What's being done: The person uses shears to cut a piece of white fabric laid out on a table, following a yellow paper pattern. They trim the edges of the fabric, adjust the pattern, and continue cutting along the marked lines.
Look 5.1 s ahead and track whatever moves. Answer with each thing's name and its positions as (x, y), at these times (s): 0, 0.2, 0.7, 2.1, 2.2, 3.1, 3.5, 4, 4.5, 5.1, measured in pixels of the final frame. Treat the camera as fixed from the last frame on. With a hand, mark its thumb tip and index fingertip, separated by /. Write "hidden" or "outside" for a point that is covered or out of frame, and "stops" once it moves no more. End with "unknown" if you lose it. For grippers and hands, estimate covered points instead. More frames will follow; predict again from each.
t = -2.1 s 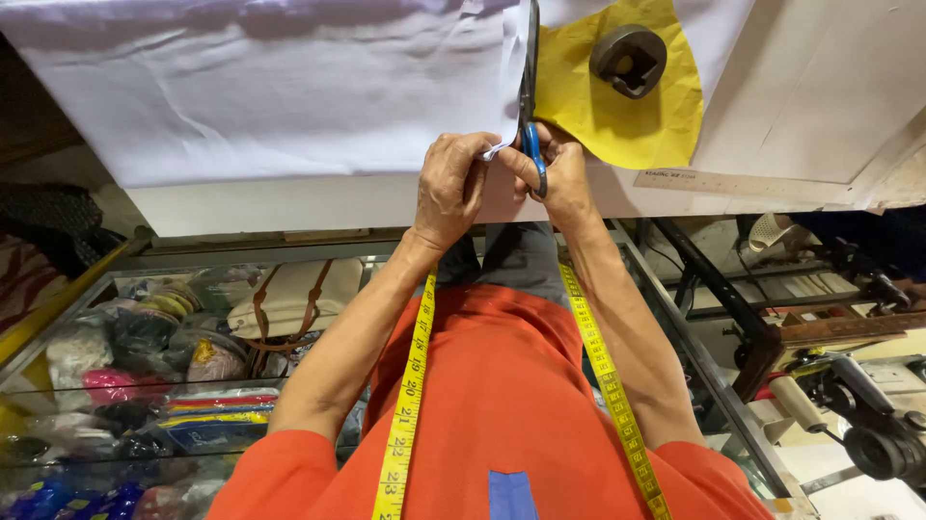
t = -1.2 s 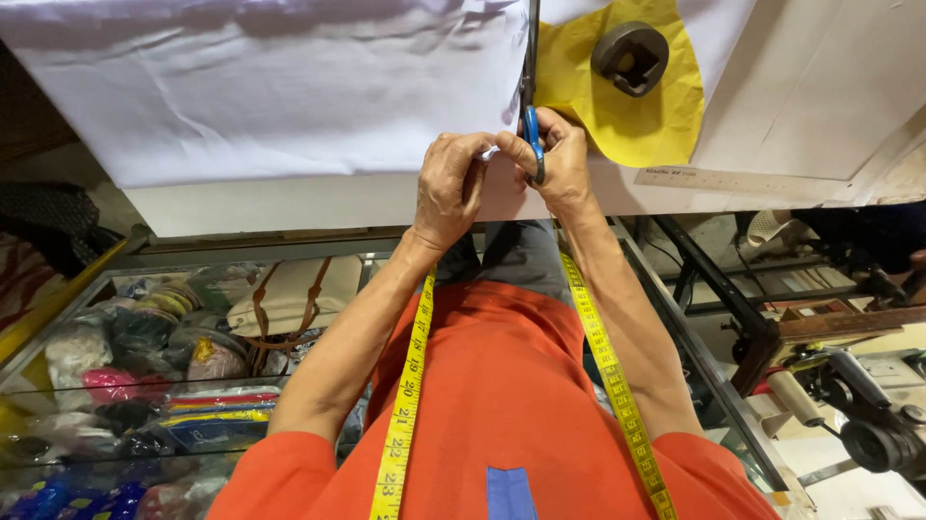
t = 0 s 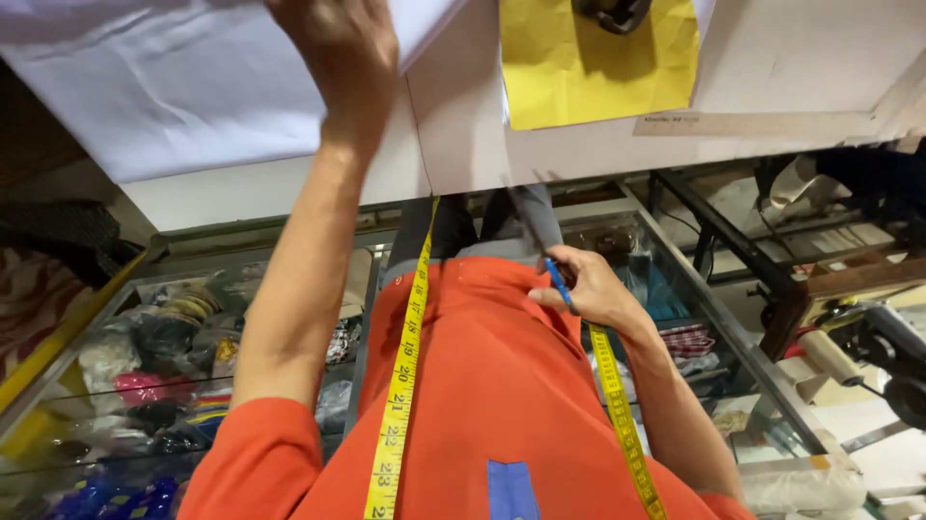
blue-handled shears: (547, 263) (564, 256) (600, 263) (672, 195) (671, 194) (658, 189) (664, 192) (686, 178) (707, 172) (705, 158)
right hand: (528, 293)/(544, 277) (542, 281)/(557, 274) (572, 278)/(583, 273) (675, 235)/(649, 216) (675, 232)/(647, 214) (665, 229)/(636, 213) (664, 225)/(633, 205) (692, 215)/(650, 195) (723, 208)/(666, 190) (719, 195)/(667, 185)

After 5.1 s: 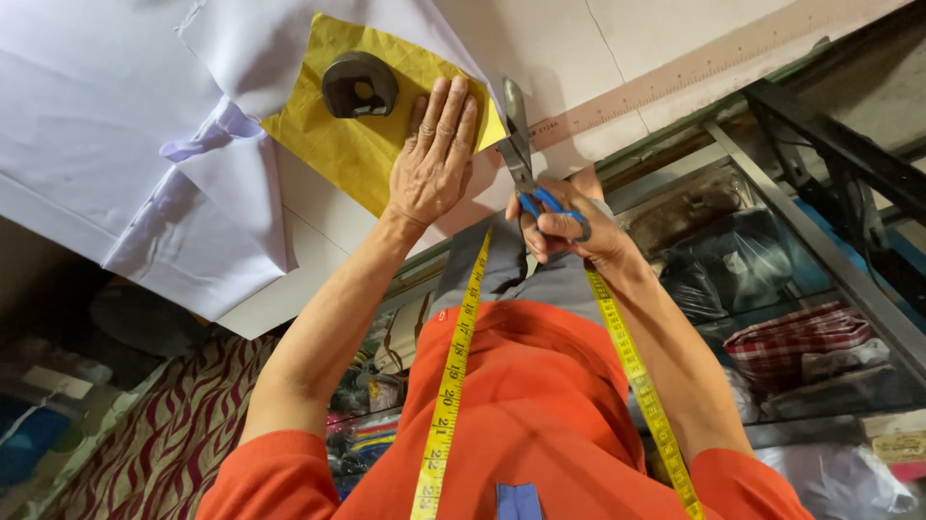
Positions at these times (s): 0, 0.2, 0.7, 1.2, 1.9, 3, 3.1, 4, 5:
blue-handled shears: (525, 179) (521, 170) (510, 156) (502, 141) (501, 137) (571, 217) (568, 222) (588, 190) (574, 187)
left hand: (460, 144)/(472, 103) (461, 143)/(472, 102) (457, 145)/(472, 104) (456, 142)/(471, 104) (455, 142)/(471, 105) (480, 153)/(492, 115) (478, 150)/(494, 114) (479, 158)/(481, 140) (465, 160)/(464, 166)
right hand: (538, 223)/(510, 217) (535, 215)/(511, 212) (515, 200)/(499, 200) (506, 185)/(491, 186) (496, 184)/(494, 184) (547, 261)/(558, 241) (546, 264)/(558, 244) (575, 251)/(584, 221) (572, 244)/(578, 221)

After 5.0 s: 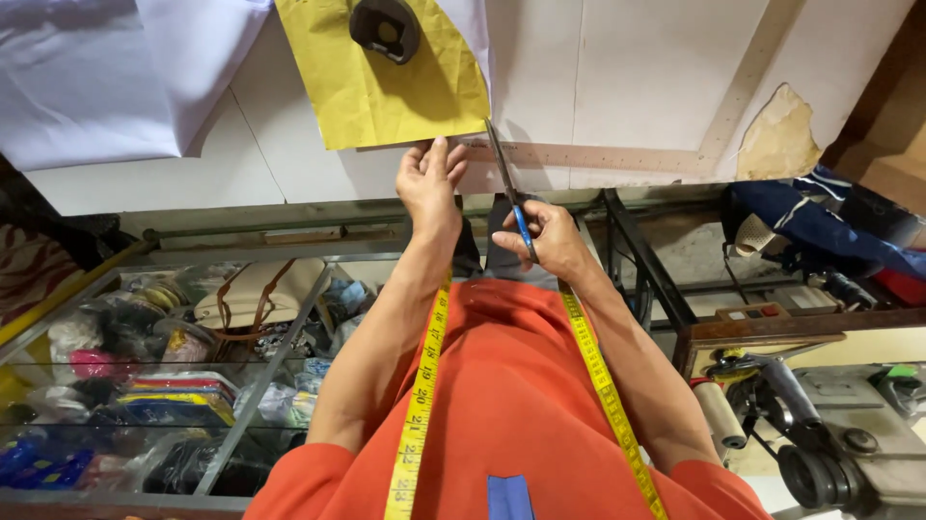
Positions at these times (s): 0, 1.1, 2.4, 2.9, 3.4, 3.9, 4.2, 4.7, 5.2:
blue-handled shears: (514, 199) (509, 181) (505, 173) (502, 162) (496, 152) (501, 149) (497, 139) (499, 131) (501, 120)
left hand: (441, 138)/(430, 144) (479, 116)/(475, 141) stops
right hand: (495, 241)/(504, 227) (484, 221)/(503, 217) (489, 212)/(505, 213) (480, 204)/(501, 199) (469, 193)/(492, 189) (475, 192)/(494, 183) (471, 181)/(491, 170) (476, 176)/(495, 162) (479, 169)/(497, 152)

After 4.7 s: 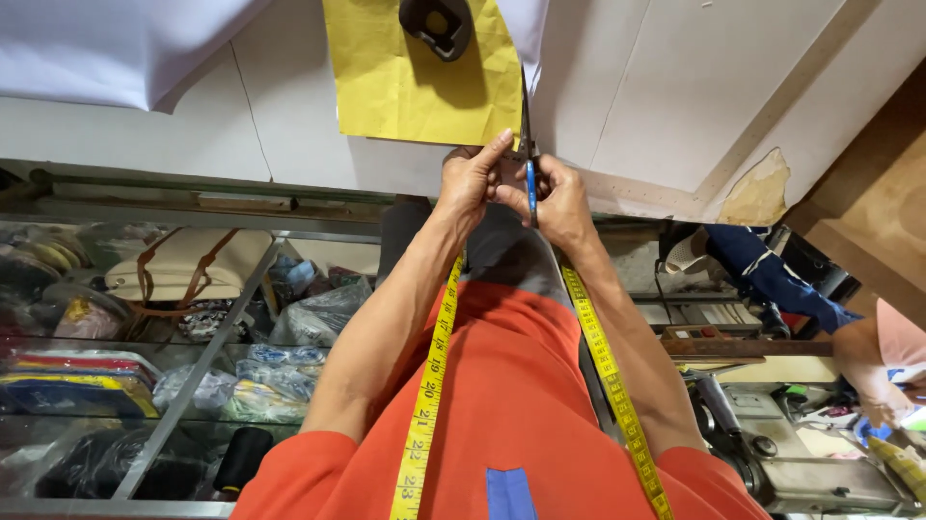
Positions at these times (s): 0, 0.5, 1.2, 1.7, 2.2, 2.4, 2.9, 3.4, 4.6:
blue-handled shears: (528, 150) (535, 141) (531, 117) (530, 108) (528, 96) (524, 88) (520, 77) (517, 72) (497, 50)
right hand: (499, 191)/(517, 179) (507, 186)/(524, 170) (506, 169)/(521, 152) (504, 162)/(520, 143) (508, 151)/(522, 136) (500, 140)/(516, 121) (497, 137)/(513, 118) (496, 131)/(514, 116) (471, 108)/(490, 97)

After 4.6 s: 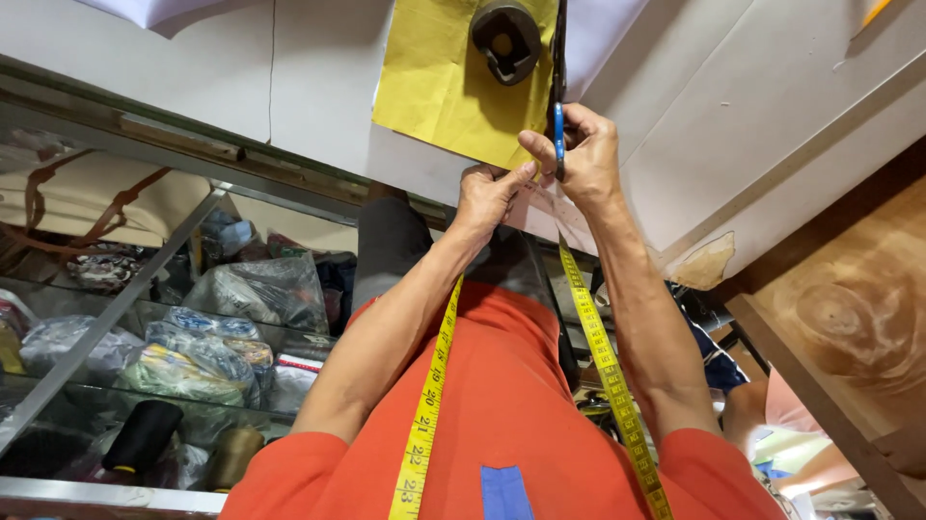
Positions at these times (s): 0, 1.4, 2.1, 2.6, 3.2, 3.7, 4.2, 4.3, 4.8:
blue-handled shears: (558, 90) (557, 70) (571, 61) (626, 23) outside outside outside outside outside
yellow paper pattern: (469, 81) (467, 82) (475, 82) (476, 81) (480, 71) (476, 62) stops
left hand: (533, 166)/(523, 183) (535, 166)/(525, 180) (533, 164)/(535, 167) (531, 162)/(518, 187) (532, 159)/(523, 182) (485, 157)/(485, 150) (422, 31)/outside (418, 30)/outside (415, 28)/outside
right hand: (519, 136)/(536, 129) (515, 107)/(540, 109) (539, 110)/(565, 106) (625, 87)/(638, 57) (685, 34)/outside (671, 51)/(696, 1) (667, 41)/outside (658, 48)/outside (645, 39)/outside

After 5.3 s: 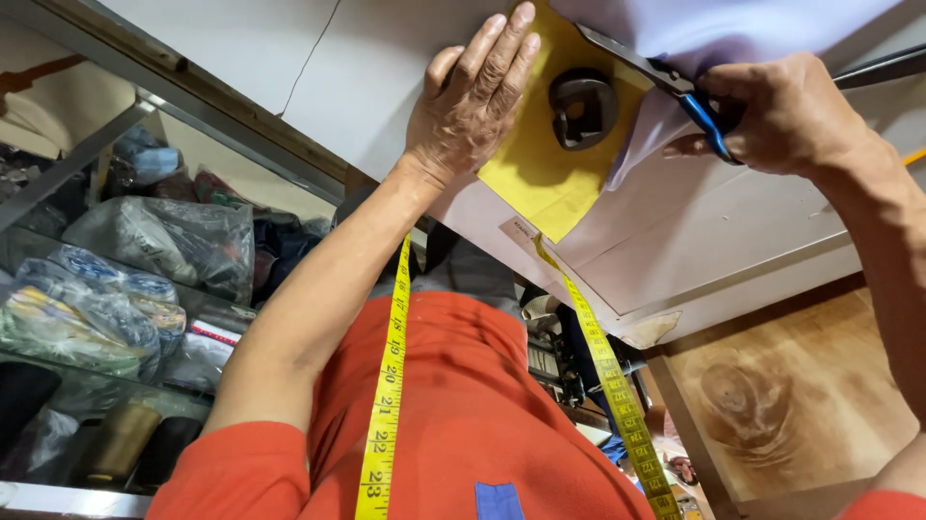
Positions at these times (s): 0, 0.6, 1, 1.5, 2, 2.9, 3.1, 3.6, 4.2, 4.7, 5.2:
blue-handled shears: (674, 82) (658, 79) (655, 76) (655, 79) (658, 78) (636, 94) (618, 94) (589, 107) (593, 100) (598, 91) (620, 186)
left hand: (512, 75)/(537, 41) (504, 76)/(536, 34) (504, 73)/(535, 34) (501, 73)/(535, 36) (498, 77)/(533, 38) (501, 84)/(531, 39) (497, 85)/(530, 45) (517, 92)/(520, 69) (526, 91)/(523, 58) (506, 91)/(528, 51) (516, 95)/(529, 29)
right hand: (676, 151)/(730, 118) (658, 143)/(698, 107) (655, 140)/(676, 85) (654, 141)/(684, 99) (654, 152)/(673, 76) (620, 168)/(657, 122) (592, 161)/(625, 127) (543, 171)/(582, 155) (554, 168)/(610, 160) (572, 156)/(603, 145) (582, 249)/(603, 236)

